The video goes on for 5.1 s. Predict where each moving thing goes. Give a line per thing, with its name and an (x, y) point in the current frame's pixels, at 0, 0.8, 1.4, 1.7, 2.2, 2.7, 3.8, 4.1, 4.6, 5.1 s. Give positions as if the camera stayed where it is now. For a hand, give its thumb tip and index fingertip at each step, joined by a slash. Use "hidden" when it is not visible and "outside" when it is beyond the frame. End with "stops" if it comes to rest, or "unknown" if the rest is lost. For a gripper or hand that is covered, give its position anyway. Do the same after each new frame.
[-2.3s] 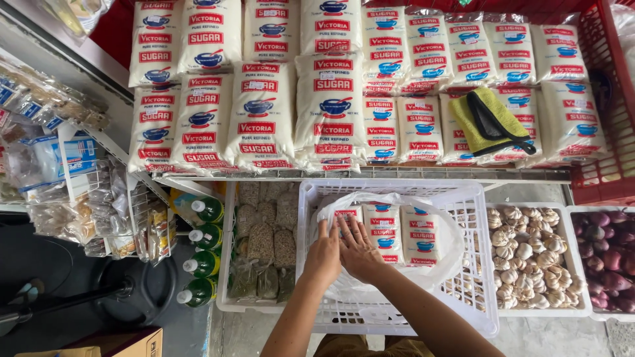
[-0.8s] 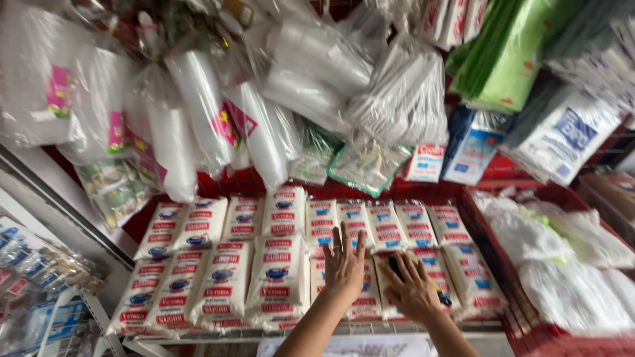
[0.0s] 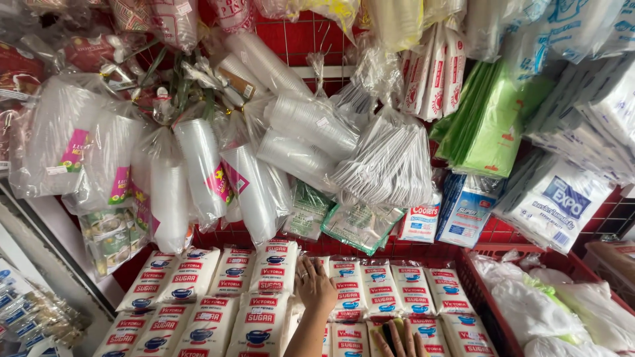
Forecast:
yellow cloth with black trim: (392, 335) (391, 346) outside outside outside outside outside outside (420, 349) (420, 349)
small Victoria sugar pack: (313, 276) (323, 340) outside outside outside outside outside (328, 340) outside outside
left hand: (333, 276)/(315, 255) (290, 335)/(321, 314) outside/(336, 349) outside/(340, 350) outside/(327, 326) (295, 353)/(339, 344) (322, 341)/(349, 332) (299, 320)/(320, 306) (326, 353)/(344, 338) outside
right hand: (381, 345)/(376, 325) (396, 347)/(395, 325) outside/(302, 350) (345, 332)/(349, 290) outside/(363, 345) outside/(404, 319) outside/(370, 332) outside/(384, 329) outside/(373, 353) outside

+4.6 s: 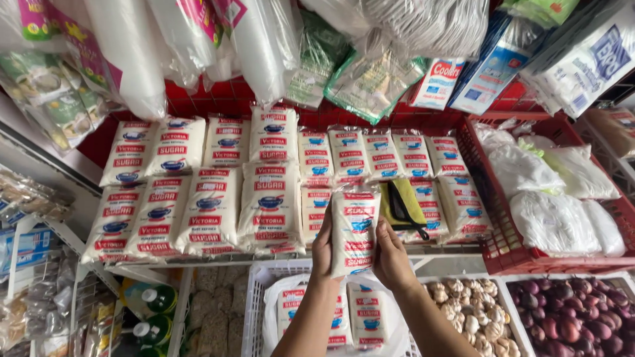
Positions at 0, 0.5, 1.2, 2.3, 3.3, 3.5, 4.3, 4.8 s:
small Victoria sugar pack: (354, 231) (340, 275) (339, 319) (333, 310) stops
left hand: (323, 216)/(340, 202) (348, 291)/(341, 268) (317, 353)/(312, 338) (309, 344)/(306, 320) outside/(310, 307) (328, 339)/(310, 306) (328, 354)/(319, 322) (318, 325)/(318, 313)
right hand: (384, 224)/(366, 213) (353, 283)/(355, 267) (348, 302)/(347, 305) (319, 328)/(327, 297) (334, 321)/(337, 289) (323, 322)/(324, 292) (317, 324)/(321, 295) (335, 314)/(342, 285)

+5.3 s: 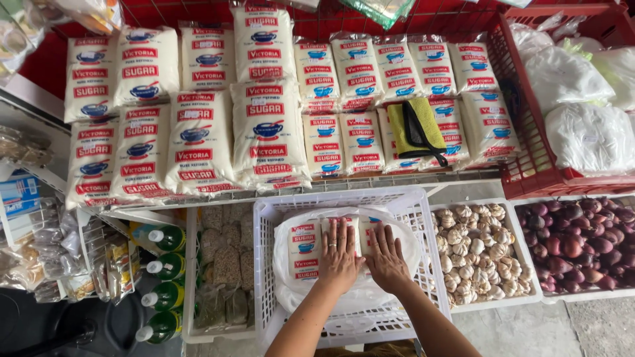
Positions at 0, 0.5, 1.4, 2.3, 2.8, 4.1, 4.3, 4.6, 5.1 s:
yellow cloth with black trim: (416, 128) (416, 128) (387, 131) (411, 113) (427, 110) (448, 179) (404, 201) (447, 128) (388, 175)
small Victoria sugar pack: (357, 69) (357, 69) (344, 67) (352, 105) (400, 167) (413, 142) (413, 152) (404, 191) (389, 159)
left hand: (364, 256)/(350, 223) (362, 249)/(347, 215) (375, 104)/(366, 41) (314, 99)/(336, 83) (378, 157)/(404, 126) (383, 138)/(414, 118) (350, 138)/(441, 119) (374, 159)/(414, 134) (355, 144)/(399, 128)
right hand: (365, 255)/(373, 227) (370, 245)/(371, 227) (372, 146)/(385, 110) (412, 132)/(417, 113) (433, 123)/(445, 83) (451, 202)/(491, 174) (396, 253)/(400, 217) (449, 183)/(454, 119) (399, 216)/(399, 184)

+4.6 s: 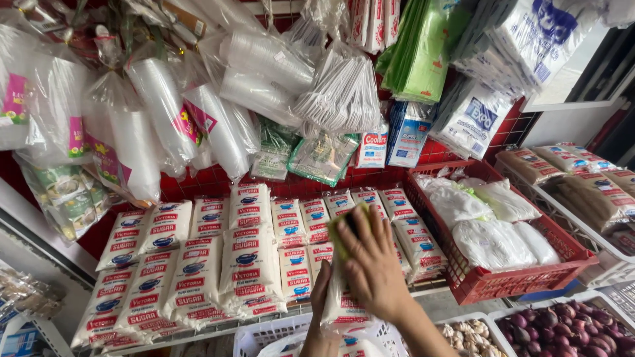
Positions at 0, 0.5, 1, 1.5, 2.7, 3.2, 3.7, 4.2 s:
yellow cloth with black trim: (352, 233) (336, 279) (383, 239) (391, 248) stops
small Victoria sugar pack: (344, 286) (329, 261) (313, 276) (335, 298) outside outside outside outside
left hand: (319, 264)/(346, 244) (307, 256)/(335, 242) (283, 273)/(305, 253) (313, 304)/(315, 286) outside outside outside (340, 345)/(336, 315)
right hand: (349, 261)/(342, 223) (344, 307)/(334, 276) (367, 241)/(367, 221) (355, 297)/(348, 291) outside outside outside (348, 312)/(338, 296)

